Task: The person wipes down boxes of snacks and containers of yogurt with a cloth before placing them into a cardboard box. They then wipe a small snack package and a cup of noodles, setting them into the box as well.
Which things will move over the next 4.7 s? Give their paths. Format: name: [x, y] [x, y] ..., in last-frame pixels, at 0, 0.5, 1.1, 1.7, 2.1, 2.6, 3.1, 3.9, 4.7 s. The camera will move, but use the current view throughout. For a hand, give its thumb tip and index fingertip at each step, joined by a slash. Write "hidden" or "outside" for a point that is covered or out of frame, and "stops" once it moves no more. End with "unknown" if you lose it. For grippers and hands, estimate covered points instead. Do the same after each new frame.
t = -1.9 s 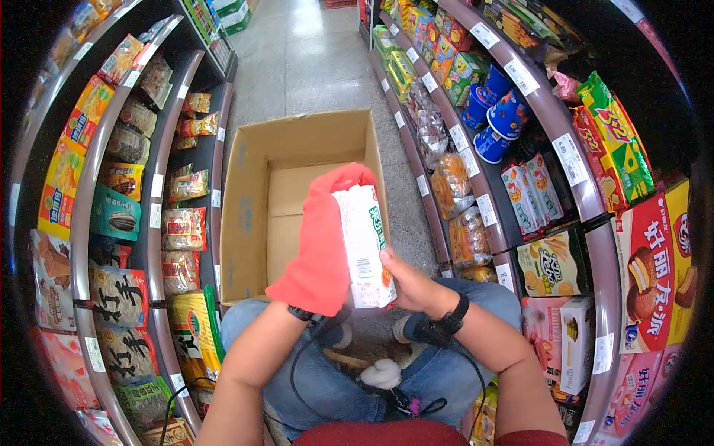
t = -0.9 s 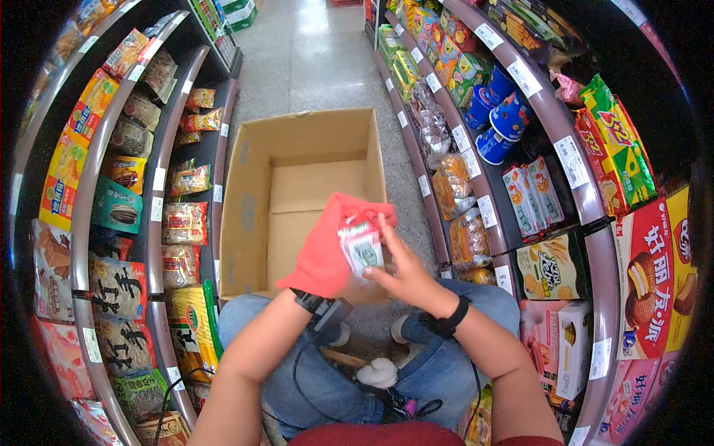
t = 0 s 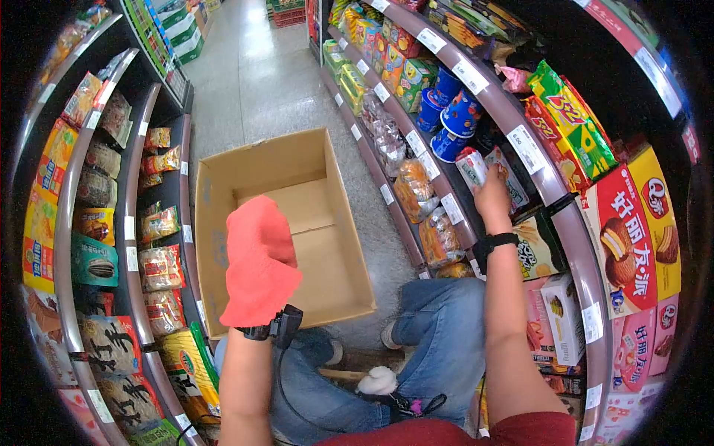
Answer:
red cleaning cloth: [260, 262] [284, 248] [287, 265] [292, 268] [292, 269] [302, 266] [297, 267] [305, 274] [318, 275]
white biscuit pack with red ends: [473, 171] [467, 190] [471, 198] stops
white biscuit pack with red ends: [484, 189] [484, 189] [484, 189] [484, 189] [484, 189] [494, 185] [498, 183] [323, 283] [343, 274]
left hand: [284, 242]/[278, 215] [320, 245]/[324, 216] [318, 257]/[323, 230] [320, 263]/[332, 242] [323, 278]/[336, 238] [336, 282]/[342, 246] [333, 282]/[335, 247] [291, 231]/[294, 215] [358, 284]/[362, 267]
right hand: [477, 188]/[490, 163] [478, 190]/[493, 178] [483, 197]/[491, 185] [484, 194]/[499, 187] [482, 197]/[502, 187] [481, 193]/[496, 190] [488, 189]/[500, 187] [405, 217]/[415, 190] [368, 260]/[359, 236]

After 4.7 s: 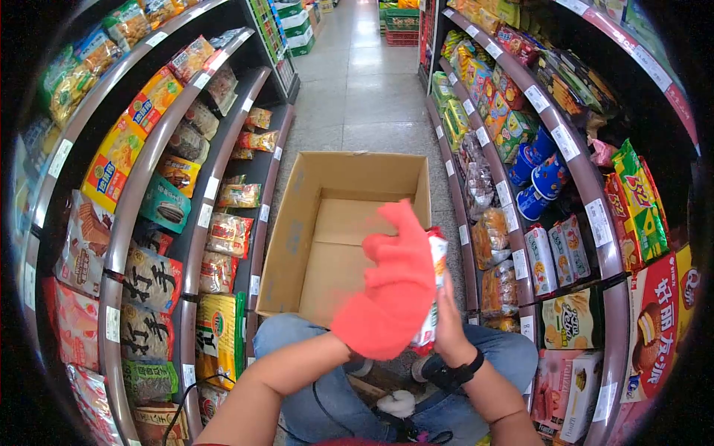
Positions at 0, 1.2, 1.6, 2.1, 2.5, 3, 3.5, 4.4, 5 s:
red cleaning cloth: [390, 288] [388, 304] [385, 302] [392, 303] [365, 284] [392, 301] [395, 299] [376, 282] [367, 268]
white biscuit pack with red ends: [433, 288] [430, 267] [433, 269] [423, 260] [399, 293] [422, 265] [415, 274] [462, 255] [412, 269]
left hand: [423, 306]/[431, 292] [423, 297]/[430, 279] [418, 305]/[424, 284] [419, 307]/[423, 283] [400, 277]/[396, 247] [441, 304]/[436, 255] [444, 313]/[446, 261] [412, 285]/[415, 264] [392, 235]/[398, 241]
right hand: [440, 286]/[438, 264] [428, 290]/[439, 263] [442, 278]/[429, 260] [424, 280]/[413, 265] [391, 313]/[404, 272] [428, 273]/[432, 257] [416, 287]/[427, 260] [495, 254]/[498, 251] [426, 294]/[430, 266]

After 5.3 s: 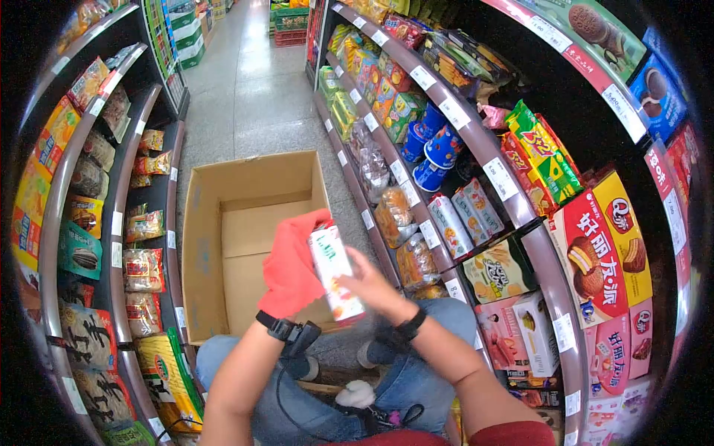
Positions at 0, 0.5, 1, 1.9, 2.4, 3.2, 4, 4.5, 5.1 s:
red cleaning cloth: [292, 265] [261, 247] [241, 239] [244, 242] [244, 245] [272, 260] [324, 268] [332, 282] [285, 272]
white biscuit pack with red ends: [336, 273] [452, 184] [463, 216] stops
white biscuit pack with red ends: [484, 207] [484, 207] [484, 207] [477, 198] [480, 182] [329, 244] [351, 292] [333, 215] [324, 286]
left hand: [311, 230]/[321, 220] [265, 208]/[277, 194] [248, 203]/[263, 186] [253, 211]/[268, 216] [254, 221]/[270, 235] [297, 255]/[287, 234] [353, 273]/[356, 240] [355, 308]/[358, 283] [330, 286]/[332, 263]
right hand: [337, 276]/[342, 245] [460, 201]/[470, 181] [465, 219]/[471, 207] [470, 207]/[486, 195] [475, 183]/[495, 174] [335, 260]/[323, 244] [343, 254]/[317, 264] [345, 249]/[332, 239] [321, 288]/[314, 263]

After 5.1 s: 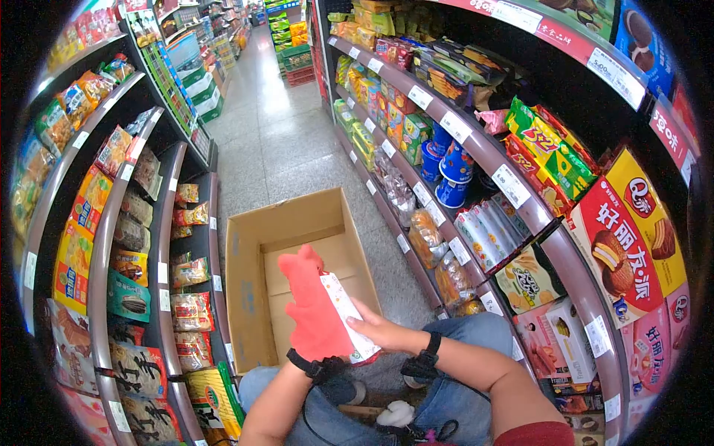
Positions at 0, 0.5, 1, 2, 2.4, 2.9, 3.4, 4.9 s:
red cleaning cloth: [312, 307] [363, 325] [347, 333] [302, 303] [296, 285] [292, 285] [307, 286] [299, 284]
white biscuit pack with red ends: [348, 317] [380, 273] [347, 278] [339, 318] [354, 295] [488, 209] [507, 214] hidden
left hand: [354, 316]/[355, 294] [379, 344]/[383, 324] [349, 297]/[374, 291] [320, 280]/[311, 268] [317, 261]/[312, 242] [302, 267]/[298, 248] [323, 292]/[310, 262] [307, 277]/[314, 241]
right hand: [346, 318]/[341, 296] [396, 264]/[373, 254] [358, 303]/[366, 271] [341, 325]/[332, 299] [361, 300]/[361, 277] [492, 217]/[502, 205] [511, 215]/[509, 211] [462, 142]/[470, 139]

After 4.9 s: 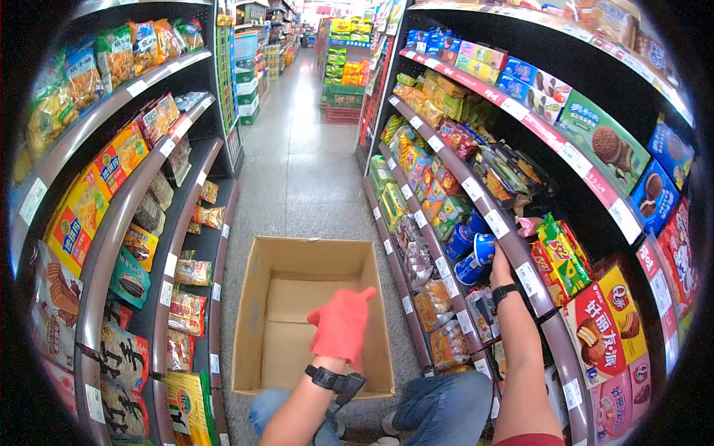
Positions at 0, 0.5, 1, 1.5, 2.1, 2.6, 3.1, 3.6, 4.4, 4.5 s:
red cleaning cloth: [343, 324] [350, 338] [375, 343] [379, 350] [373, 342] [349, 339] [361, 346] [405, 356] [345, 333] [354, 331]
blue mini Oreo cup: [485, 249] [422, 309] [400, 322] [403, 335] [394, 342] [389, 350] [392, 353] [413, 338] [402, 335] [408, 331]
left hand: [352, 321]/[367, 290] [381, 325]/[370, 294] [397, 350]/[394, 336] [404, 356]/[401, 338] [402, 341]/[392, 312] [372, 331]/[359, 311] [389, 354]/[384, 338] [425, 355]/[427, 330] [365, 327]/[353, 302] [377, 323]/[369, 298]
right hand: [496, 235]/[501, 233] [442, 288]/[419, 291] [417, 309]/[397, 310] [412, 322]/[375, 330] [400, 330]/[373, 336] [396, 337]/[382, 336] [398, 337]/[379, 340] [412, 327]/[383, 332] [417, 324]/[400, 319] [421, 323]/[415, 313]

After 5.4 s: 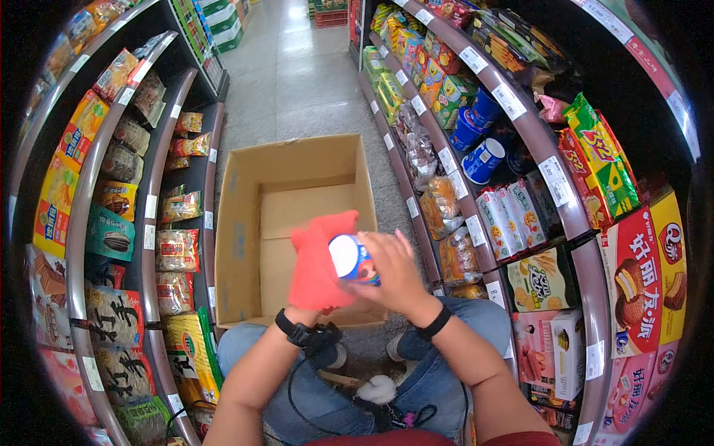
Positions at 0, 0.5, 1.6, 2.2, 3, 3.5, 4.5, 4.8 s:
red cleaning cloth: [319, 263] [322, 273] [340, 268] [324, 266] [334, 276] [354, 277] [313, 258] [329, 265]
blue mini Oreo cup: [355, 260] [373, 250] [376, 269] [366, 241] [369, 254] [411, 220] [350, 286] [369, 277]
left hand: [360, 281]/[347, 221] [366, 286]/[359, 224] [369, 254]/[364, 233] [329, 225]/[343, 222] [374, 263]/[365, 229] [374, 286]/[375, 229] [323, 231]/[337, 243] [324, 231]/[350, 236]
right hand: [353, 284]/[364, 234] [361, 277]/[388, 223] [367, 287]/[367, 241] [383, 253]/[394, 212] [362, 275]/[377, 242] [443, 213]/[432, 204] [363, 282]/[387, 225] [374, 254]/[383, 226]

